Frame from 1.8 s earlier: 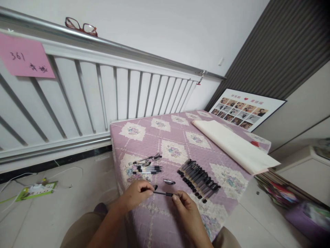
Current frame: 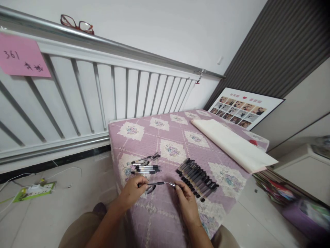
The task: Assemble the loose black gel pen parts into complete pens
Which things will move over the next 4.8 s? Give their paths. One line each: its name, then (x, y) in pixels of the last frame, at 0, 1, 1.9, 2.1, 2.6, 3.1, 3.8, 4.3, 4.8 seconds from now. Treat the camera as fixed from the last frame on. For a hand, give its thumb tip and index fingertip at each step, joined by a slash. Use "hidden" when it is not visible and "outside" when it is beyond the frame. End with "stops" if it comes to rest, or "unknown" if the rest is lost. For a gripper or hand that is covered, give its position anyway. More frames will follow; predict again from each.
black gel pen: (153, 184) (156, 188) (194, 185) (206, 183) (205, 181) hidden hidden hidden hidden
clear and black pen cap: (172, 185) (165, 189) (205, 183) (215, 181) hidden hidden hidden hidden hidden
left hand: (146, 185)/(149, 185) (148, 189)/(151, 189) (149, 182)/(153, 182) (149, 183)/(152, 182) (148, 180)/(151, 181) (136, 173)/(139, 171) (139, 174)/(142, 174) (141, 175)/(142, 175) (141, 176)/(144, 174)
right hand: (176, 185)/(174, 183) (165, 190)/(165, 189) (207, 181)/(206, 177) (218, 177)/(215, 173) (209, 174)/(206, 172) (182, 178)/(179, 177) (152, 180)/(150, 182) (155, 179)/(154, 179) (166, 176)/(167, 172)

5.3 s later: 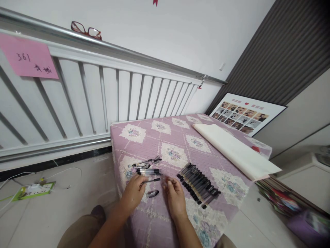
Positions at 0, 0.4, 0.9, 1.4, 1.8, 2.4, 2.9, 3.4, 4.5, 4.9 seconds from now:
right hand: (169, 180)/(168, 180) (167, 182)/(168, 180) (163, 183)/(163, 181) (162, 184)/(161, 183) (160, 185)/(160, 185) (160, 183)/(159, 190) (160, 184)/(159, 190) (160, 185)/(159, 183) (162, 184)/(160, 181) (151, 193)/(151, 190)

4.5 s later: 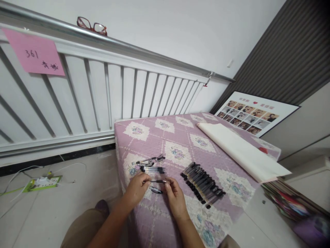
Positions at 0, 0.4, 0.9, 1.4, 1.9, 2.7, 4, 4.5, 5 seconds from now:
black gel pen: (153, 181) (150, 175) (153, 181) (155, 186) (169, 186) (200, 174) hidden hidden hidden
clear and black pen cap: (157, 191) (157, 191) (172, 183) (165, 188) (176, 183) (207, 170) hidden hidden hidden
left hand: (148, 182)/(151, 182) (146, 177)/(148, 174) (148, 181)/(151, 182) (151, 185)/(153, 187) (158, 193)/(168, 188) (158, 185)/(161, 183) (141, 171)/(146, 169) (147, 174)/(150, 173) (150, 175)/(150, 175)
right hand: (166, 183)/(164, 179) (155, 191)/(155, 188) (174, 183)/(173, 183) (162, 188)/(161, 188) (174, 183)/(176, 177) (204, 167)/(207, 165) (152, 181)/(148, 179) (168, 179)/(168, 180) (171, 176)/(170, 173)

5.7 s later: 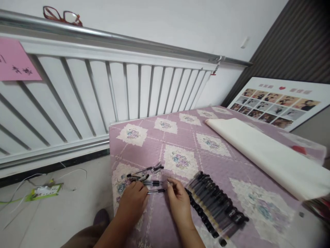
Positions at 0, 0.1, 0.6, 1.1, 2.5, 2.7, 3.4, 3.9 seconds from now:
black gel pen: (152, 192) (153, 191) (156, 190) (154, 180) (156, 184) (156, 186) stops
silver pen tip cone: (169, 183) (167, 181) (168, 174) (177, 181) (173, 185) (173, 187) hidden hidden
left hand: (146, 193)/(148, 193) (146, 194)/(148, 194) (150, 191)/(152, 193) (148, 182)/(150, 182) (148, 184)/(153, 185) (149, 185)/(153, 187) stops
right hand: (168, 183)/(166, 179) (167, 183)/(164, 179) (169, 175)/(166, 171) (177, 180)/(173, 181) (171, 184)/(170, 183) (171, 187)/(169, 186) (169, 186)/(169, 191) (170, 185)/(171, 195)

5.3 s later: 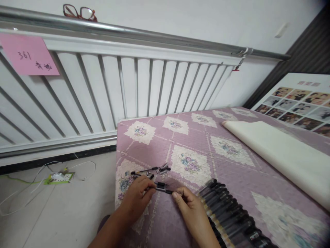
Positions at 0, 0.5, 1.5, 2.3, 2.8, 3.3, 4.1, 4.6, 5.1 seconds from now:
black gel pen: (159, 189) (143, 168) (153, 181) (168, 186) (170, 187) (169, 186) (190, 195) (229, 202) (228, 209)
clear and black pen cap: (151, 177) (151, 177) (165, 179) (201, 186) (194, 186) (182, 186) (211, 193) (250, 201) (246, 204)
left hand: (152, 188)/(155, 189) (139, 171)/(140, 168) (155, 183)/(157, 183) (162, 186)/(163, 190) (162, 187)/(164, 190) (161, 186)/(163, 188) (170, 206)/(178, 197) (166, 197)/(171, 197) (167, 197)/(171, 199)
right hand: (173, 192)/(175, 200) (176, 189)/(173, 191) (173, 188)/(172, 183) (204, 185)/(207, 177) (192, 186)/(196, 178) (183, 187)/(183, 180) (206, 190)/(207, 182) (245, 195)/(252, 190) (241, 196)/(243, 193)

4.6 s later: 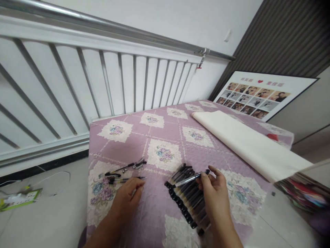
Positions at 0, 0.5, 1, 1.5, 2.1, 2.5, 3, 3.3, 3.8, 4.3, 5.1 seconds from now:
left hand: (140, 187)/(145, 186) (141, 187)/(145, 188) (138, 183)/(143, 183) (123, 174)/(126, 174) (123, 172)/(127, 171) (128, 175)/(131, 178) (129, 179)/(132, 181) (129, 179)/(134, 177) (129, 178)/(130, 179) (131, 178)/(135, 174) (135, 182)/(137, 181)
right hand: (202, 170)/(208, 165) (200, 172)/(203, 169) (198, 171)/(202, 166) (165, 179)/(163, 174) (146, 185)/(142, 183) (147, 184)/(142, 183) (146, 184)/(142, 183) (146, 185)/(141, 183) (145, 185)/(141, 184) (147, 182)/(144, 181) (151, 175)/(151, 178)

